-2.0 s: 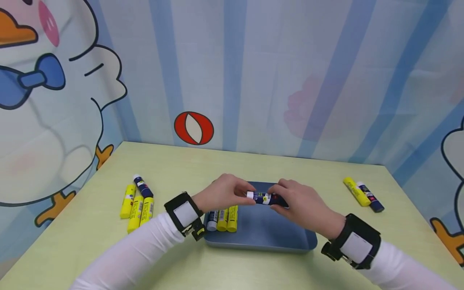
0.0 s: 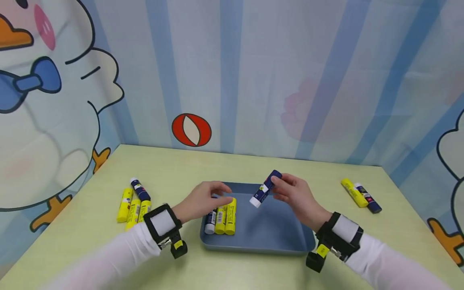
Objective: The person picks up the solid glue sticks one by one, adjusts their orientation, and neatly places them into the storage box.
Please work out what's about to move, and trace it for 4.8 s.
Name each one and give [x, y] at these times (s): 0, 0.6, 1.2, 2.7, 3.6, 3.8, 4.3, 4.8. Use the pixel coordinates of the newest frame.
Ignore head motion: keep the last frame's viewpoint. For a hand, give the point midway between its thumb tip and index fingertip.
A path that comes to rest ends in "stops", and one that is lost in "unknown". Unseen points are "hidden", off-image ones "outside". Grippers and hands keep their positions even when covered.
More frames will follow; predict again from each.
navy glue stick with white base: [265, 188] [260, 199] [247, 214] [240, 217] stops
left hand: [232, 192] [210, 200] [208, 204] stops
right hand: [268, 175] [259, 182] [243, 195] [238, 196] [305, 167] [327, 168] [346, 182] [345, 190]

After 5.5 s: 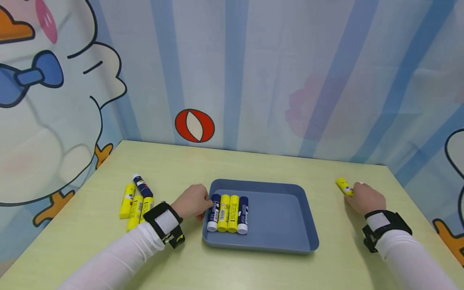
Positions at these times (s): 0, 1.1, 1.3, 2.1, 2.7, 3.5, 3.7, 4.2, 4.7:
yellow glue stick: [348, 190] [281, 191] [272, 197] [261, 204] [256, 188] [263, 184] [264, 185] [267, 197] [258, 212]
left hand: [211, 203] [220, 172] [234, 178] [250, 203] [246, 192] [252, 191] [247, 192] [210, 192] [210, 204]
right hand: [342, 193] [281, 192] [272, 197] [263, 203] [272, 170] [269, 171] [270, 171] [267, 180] [255, 193]

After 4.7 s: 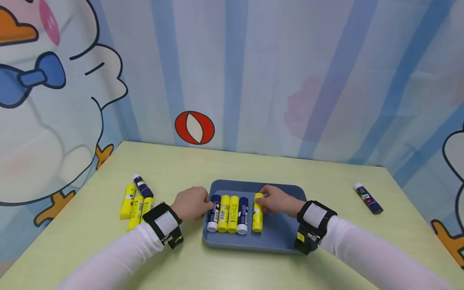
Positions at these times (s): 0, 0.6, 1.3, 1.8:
right hand: [254, 194] [249, 199] [249, 198] [266, 186]

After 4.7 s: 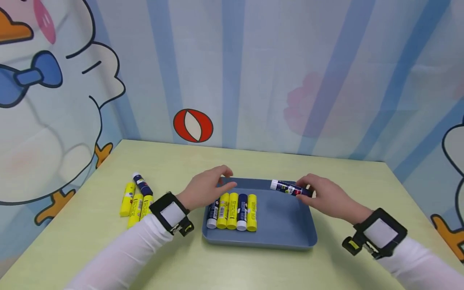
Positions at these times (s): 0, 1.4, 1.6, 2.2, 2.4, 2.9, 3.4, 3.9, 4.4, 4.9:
navy glue stick with white base: [291, 189] [262, 184] [262, 179] [267, 183] [267, 182] [291, 187] [298, 208] [300, 219] stops
left hand: [233, 179] [252, 192] [253, 189] [259, 193] [255, 192] [213, 186] [209, 201] stops
right hand: [292, 189] [278, 175] [279, 170] [272, 171] [275, 169] [286, 170] [286, 189] [286, 196] stops

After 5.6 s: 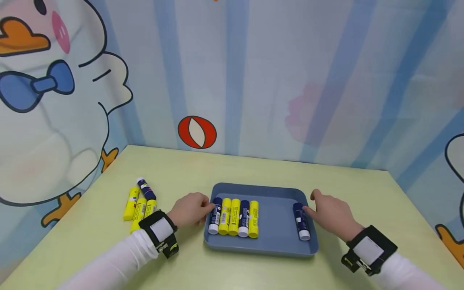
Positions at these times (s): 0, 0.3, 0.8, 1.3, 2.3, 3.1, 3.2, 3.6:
yellow glue stick: [132, 203] [132, 203] [132, 203] [132, 203] [123, 201] [146, 174] [160, 173] [212, 179]
left hand: [212, 206] [206, 206] [143, 186] [137, 202] [129, 201] [153, 175] [166, 173] [212, 180]
right hand: [301, 202] [301, 210] [301, 213] [301, 213] [301, 213] [301, 212] [301, 212] [302, 203]

